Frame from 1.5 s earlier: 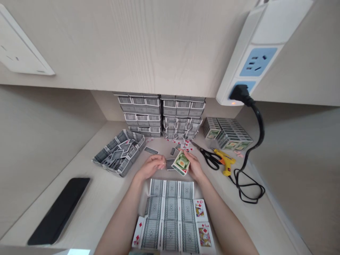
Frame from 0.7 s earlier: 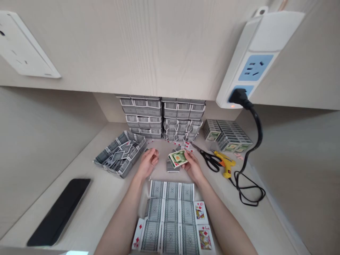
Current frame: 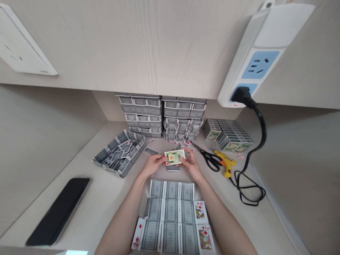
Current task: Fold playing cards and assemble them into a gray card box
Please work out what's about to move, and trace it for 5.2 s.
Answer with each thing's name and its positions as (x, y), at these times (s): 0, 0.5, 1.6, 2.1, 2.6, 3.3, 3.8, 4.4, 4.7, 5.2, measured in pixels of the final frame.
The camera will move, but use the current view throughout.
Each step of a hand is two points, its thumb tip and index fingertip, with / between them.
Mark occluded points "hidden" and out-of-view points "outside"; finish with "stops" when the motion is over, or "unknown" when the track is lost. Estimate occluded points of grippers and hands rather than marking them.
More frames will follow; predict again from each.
green playing card box: (175, 157) (174, 158) (172, 155) (173, 155) (173, 155) (167, 153) (169, 157) (172, 161) (169, 159) (167, 163)
left hand: (168, 158)/(170, 161) (168, 159)/(168, 164) (163, 157)/(164, 159) (164, 158)/(164, 160) (163, 158)/(165, 158) (166, 157)/(165, 150) (169, 160)/(166, 155) (173, 164)/(168, 158) (168, 159)/(166, 156) (164, 157)/(166, 155)

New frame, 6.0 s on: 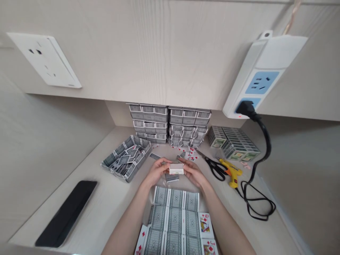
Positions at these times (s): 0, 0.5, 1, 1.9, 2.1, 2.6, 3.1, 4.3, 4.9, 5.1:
green playing card box: (176, 169) (174, 164) (172, 160) (168, 162) (168, 162) (171, 162) stops
left hand: (170, 165)/(171, 164) (170, 161)/(169, 161) (170, 164)/(171, 159) (166, 159)/(166, 157) (168, 160)/(165, 158) (168, 159)/(170, 157) (165, 156)/(174, 156) (172, 171)/(174, 161) (169, 170)/(172, 161) (171, 172)/(174, 161)
right hand: (184, 167)/(180, 159) (181, 169)/(181, 156) (177, 170)/(176, 164) (178, 168)/(177, 166) (179, 172)/(176, 168) (177, 169)/(177, 171) (176, 171)/(177, 172) (181, 170)/(180, 173) (179, 172)/(178, 175) (180, 171)/(178, 177)

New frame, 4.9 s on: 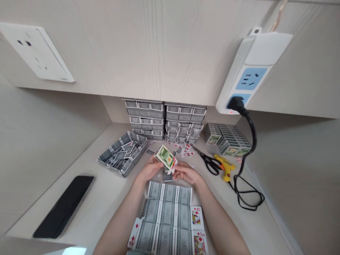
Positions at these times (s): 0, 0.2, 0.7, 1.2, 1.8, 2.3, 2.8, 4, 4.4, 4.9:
green playing card box: (166, 157) (168, 158) (163, 154) (162, 154) (152, 150) (157, 152) (154, 150) (162, 157) (165, 158) (161, 154)
few red and white playing cards: hidden (175, 170) (175, 164) (178, 167) (175, 161) (177, 161) (178, 162) (177, 157) (179, 159) (180, 158)
left hand: (164, 165)/(167, 156) (166, 166)/(169, 156) (162, 160)/(164, 152) (161, 158)/(161, 151) (146, 149)/(153, 144) (153, 152)/(158, 147) (152, 152)/(157, 147) (159, 156)/(164, 153) (161, 158)/(166, 155) (158, 153)/(164, 149)
right hand: (175, 167)/(173, 170) (175, 166)/(173, 172) (177, 163)/(176, 169) (177, 163)/(175, 171) (177, 160)/(175, 166) (179, 159)/(171, 162) (179, 163)/(172, 163) (177, 161)/(181, 154) (175, 163)/(183, 150) (177, 160)/(180, 156)

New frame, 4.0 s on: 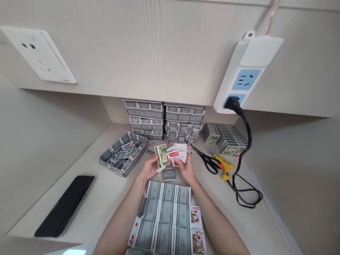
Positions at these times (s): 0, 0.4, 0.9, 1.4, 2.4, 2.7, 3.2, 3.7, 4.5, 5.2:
green playing card box: (162, 156) (165, 158) (161, 154) (156, 152) (157, 152) (157, 152) (157, 152) (157, 152) (155, 151) (154, 151)
few red and white playing cards: (177, 156) (178, 158) (180, 157) (181, 155) (179, 155) (176, 154) (177, 152) (177, 154) (170, 158) (173, 163)
left hand: (159, 155)/(164, 152) (161, 158)/(166, 154) (157, 152)/(164, 149) (155, 150)/(161, 147) (155, 151)/(160, 148) (156, 152)/(160, 148) (156, 151)/(160, 148) (155, 151)/(160, 148) (153, 150)/(159, 148) (149, 148)/(157, 146)
right hand: (177, 160)/(181, 154) (175, 162)/(183, 150) (176, 160)/(180, 155) (179, 159)/(184, 152) (183, 162)/(181, 151) (180, 166)/(175, 152) (183, 162)/(181, 149) (183, 161)/(182, 150) (161, 185)/(159, 173) (185, 155)/(185, 154)

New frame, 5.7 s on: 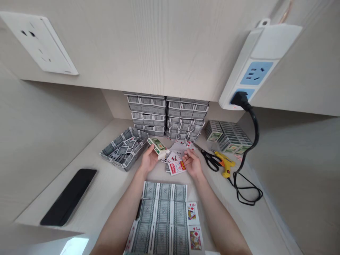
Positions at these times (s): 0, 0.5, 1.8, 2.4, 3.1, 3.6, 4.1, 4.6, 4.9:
green playing card box: (158, 147) (163, 152) (168, 156) (164, 151) (164, 151) (166, 154) (167, 155) (164, 150) (166, 151)
few red and white playing cards: (177, 166) (176, 168) (177, 171) (179, 171) (179, 170) (178, 170) (179, 177) stops
left hand: (154, 145)/(159, 143) (163, 152)/(161, 146) (167, 160)/(164, 151) (163, 154)/(159, 147) (163, 154)/(159, 146) (166, 157)/(162, 148) (166, 158)/(164, 148) (163, 154)/(160, 142) (165, 156)/(163, 143)
right hand: (187, 152)/(189, 151) (180, 155)/(181, 155) (176, 158)/(179, 151) (182, 154)/(179, 151) (181, 155)/(177, 153) (178, 160)/(174, 159) (176, 171)/(169, 166) (178, 157)/(180, 147) (176, 164)/(179, 147)

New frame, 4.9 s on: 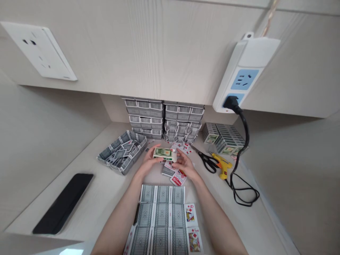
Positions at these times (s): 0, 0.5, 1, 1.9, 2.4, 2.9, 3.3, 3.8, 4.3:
green playing card box: (164, 154) (165, 156) (165, 156) (166, 157) (166, 156) (167, 158) (166, 158) (167, 161) (169, 157)
few red and white playing cards: (178, 178) (179, 177) (179, 178) (180, 178) (183, 185) stops
left hand: (163, 159)/(160, 146) (164, 161)/(162, 147) (164, 162)/(163, 147) (165, 165)/(163, 148) (165, 163)/(163, 147) (166, 165)/(164, 147) (164, 164)/(164, 147) (164, 168)/(166, 149) (160, 154)/(164, 148)
right hand: (174, 166)/(177, 150) (175, 165)/(176, 155) (175, 165)/(175, 152) (174, 168)/(175, 155) (179, 161)/(175, 152) (177, 160)/(174, 160) (177, 160)/(174, 164) (176, 163)/(176, 167) (177, 158)/(178, 162)

